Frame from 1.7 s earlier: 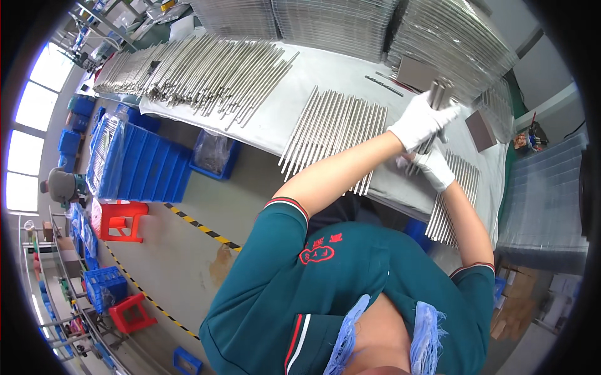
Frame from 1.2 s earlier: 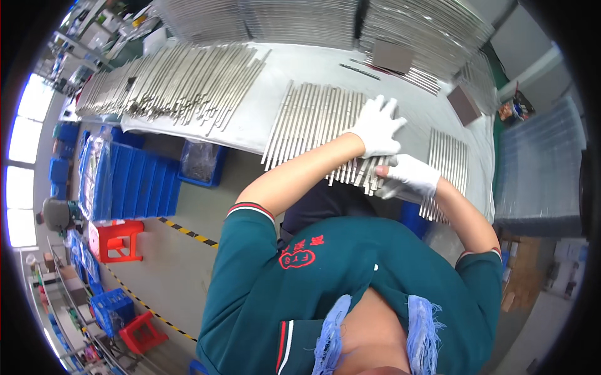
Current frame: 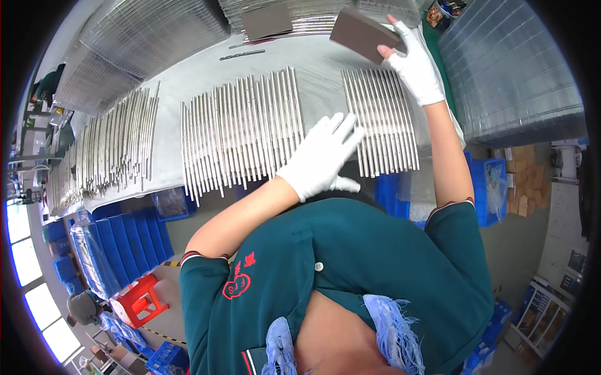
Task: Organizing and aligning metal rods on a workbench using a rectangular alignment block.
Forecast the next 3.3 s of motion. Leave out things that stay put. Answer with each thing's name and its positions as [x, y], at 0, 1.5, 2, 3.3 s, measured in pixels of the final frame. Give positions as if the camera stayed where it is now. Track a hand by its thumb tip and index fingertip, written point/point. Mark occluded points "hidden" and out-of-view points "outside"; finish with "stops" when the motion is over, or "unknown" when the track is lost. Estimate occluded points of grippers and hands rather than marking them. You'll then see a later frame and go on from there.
brown rectangular alignment block: [362, 36] [428, 74] [386, 87] [394, 45]
left hand: [353, 172]/[359, 124] [355, 185]/[370, 137] [359, 163]/[372, 131] [323, 135]/[328, 116]
right hand: [383, 46]/[390, 20] [438, 94]/[449, 66] [401, 102]/[402, 71] [408, 53]/[422, 27]

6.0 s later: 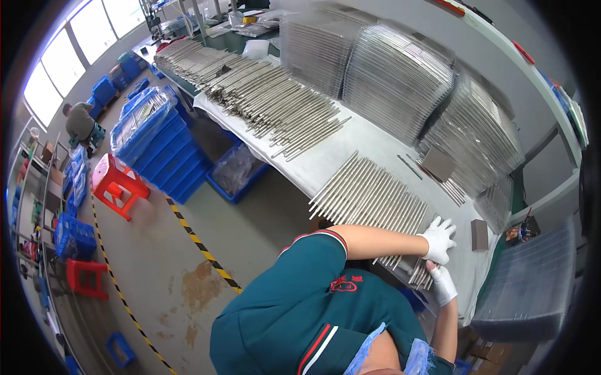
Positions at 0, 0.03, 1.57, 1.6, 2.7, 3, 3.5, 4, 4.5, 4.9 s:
row of metal rods: [371, 202] [371, 202] [367, 210] [367, 211] [395, 230] [402, 233] [402, 229] [398, 227] [399, 226] [405, 233]
left hand: [441, 261]/[454, 241] [439, 260]/[451, 241] [348, 176]/[346, 160] [348, 176]/[345, 160] [364, 212]/[363, 187] [347, 256]/[358, 214] [351, 250]/[365, 208] [357, 266]/[383, 231] [389, 293]/[417, 271] [404, 303]/[430, 291]
right hand: [429, 259]/[425, 263] [428, 261]/[425, 268] [378, 248]/[384, 213] [372, 246]/[376, 211] [388, 274]/[398, 240] [369, 275]/[375, 241] [395, 148]/[382, 144] [421, 148]/[397, 148] [446, 174]/[420, 172] [465, 192]/[441, 188]

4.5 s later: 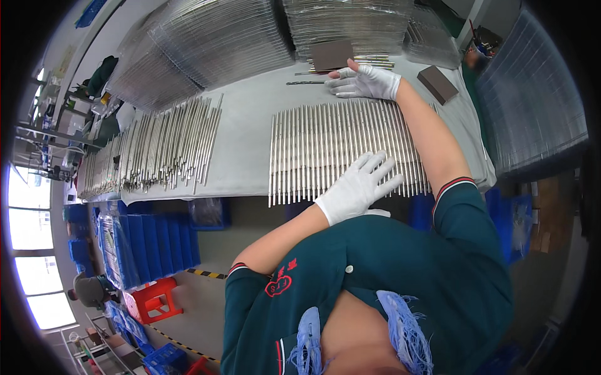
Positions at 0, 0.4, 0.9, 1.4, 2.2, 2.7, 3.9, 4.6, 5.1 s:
brown rectangular alignment block: [438, 84] [438, 84] [438, 84] [438, 84] [438, 84] [432, 79] [447, 71] [449, 71] [453, 72]
row of metal rods: [343, 148] [356, 149] [367, 149] [363, 151] [365, 152] [365, 151] [351, 151] stops
left hand: [388, 215]/[398, 174] [412, 210]/[430, 181] [437, 213]/[454, 194] [448, 202]/[459, 180] [423, 204]/[437, 181] [365, 165]/[362, 133] [296, 154]/[281, 125] unknown
right hand: [348, 58]/[326, 76] [385, 58]/[360, 72] [396, 66]/[390, 81] [416, 74]/[407, 79] [400, 73]/[388, 80] [430, 83]/[438, 62] [439, 79]/[455, 66] [447, 78]/[458, 68] [447, 76]/[461, 69]

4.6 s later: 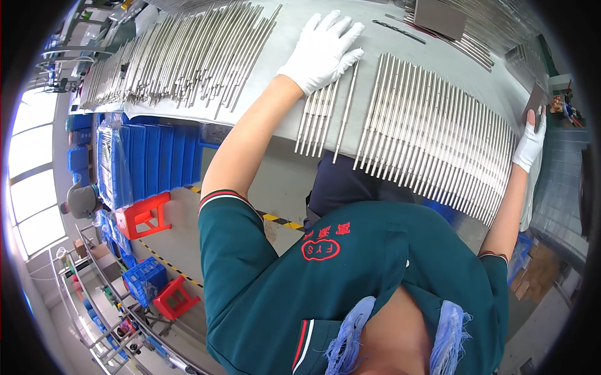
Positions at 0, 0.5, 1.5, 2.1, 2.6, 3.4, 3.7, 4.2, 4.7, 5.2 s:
brown rectangular alignment block: [534, 103] [538, 107] [540, 109] [539, 109] [540, 109] [545, 112] [547, 115] stops
row of metal rods: [425, 131] [424, 131] [440, 138] [435, 139] [451, 148] [448, 146] [447, 150] [454, 151] [458, 164] [426, 151]
right hand: [532, 109]/[542, 106] [532, 108]/[543, 109] [537, 112]/[546, 112] [535, 110]/[544, 110] [537, 114]/[544, 111] [543, 118]/[548, 115] [546, 122]/[548, 119] [549, 127]/[547, 120] stops

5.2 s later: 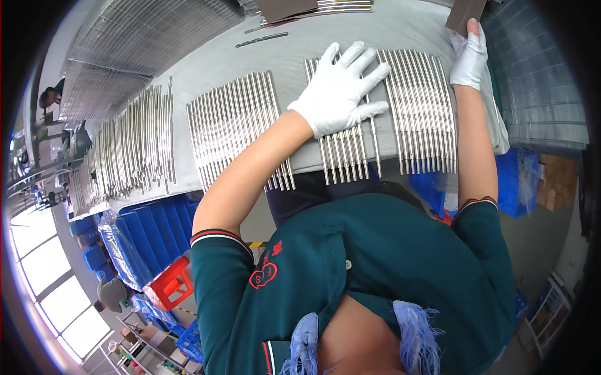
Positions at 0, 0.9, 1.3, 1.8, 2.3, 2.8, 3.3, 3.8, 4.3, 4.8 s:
brown rectangular alignment block: [465, 13] [454, 23] [460, 24] [457, 23] [457, 23] [469, 25] [461, 12] [425, 22] stops
row of metal rods: [343, 131] [270, 118] [265, 120] [261, 119] [274, 119] [287, 116] [302, 119] [299, 123] [297, 124] [313, 118]
left hand: [384, 107]/[386, 65] [425, 111]/[430, 73] [416, 101]/[419, 65] [398, 105]/[401, 68] [389, 106]/[391, 66] [437, 155]/[453, 103] [358, 181]/[358, 115] [217, 135]/[191, 131] [224, 133]/[196, 128] [248, 123]/[216, 117]
right hand: [474, 21]/[468, 17] [470, 17]/[464, 9] [481, 19]/[470, 12] [477, 21]/[466, 11] [477, 20]/[465, 11] [488, 29]/[476, 20] [468, 18]/[470, 17] [368, 47]/[381, 1] [387, 120]/[373, 75] [386, 115]/[372, 66]

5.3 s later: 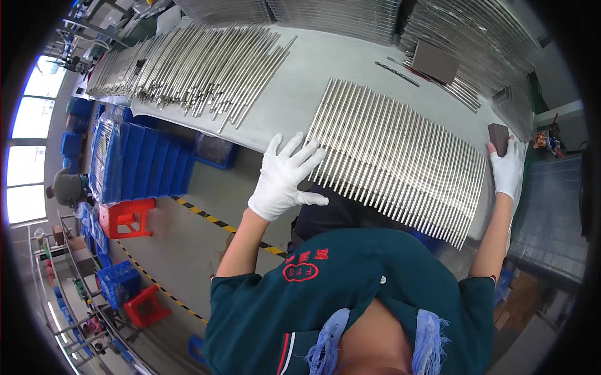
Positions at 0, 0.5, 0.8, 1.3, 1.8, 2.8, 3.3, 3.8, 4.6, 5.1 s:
brown rectangular alignment block: [499, 139] [522, 137] [525, 143] [525, 143] [525, 142] [410, 141] [337, 108] [342, 105] [528, 147] [519, 142]
left hand: [327, 204]/[321, 150] [329, 205]/[331, 146] [323, 206]/[323, 146] [321, 206]/[318, 145] [313, 201]/[309, 144] [313, 168]/[328, 142] [317, 167]/[328, 146] [317, 168]/[330, 145] [339, 202]/[352, 155] [315, 187]/[321, 141]
right hand: [491, 144]/[513, 135] [512, 139]/[530, 142] [517, 142]/[531, 148] [516, 142]/[532, 145] [516, 141]/[532, 143] [420, 163]/[422, 126] [360, 124]/[340, 93] [367, 118]/[346, 90] [523, 151]/[533, 155] [515, 146]/[531, 152]

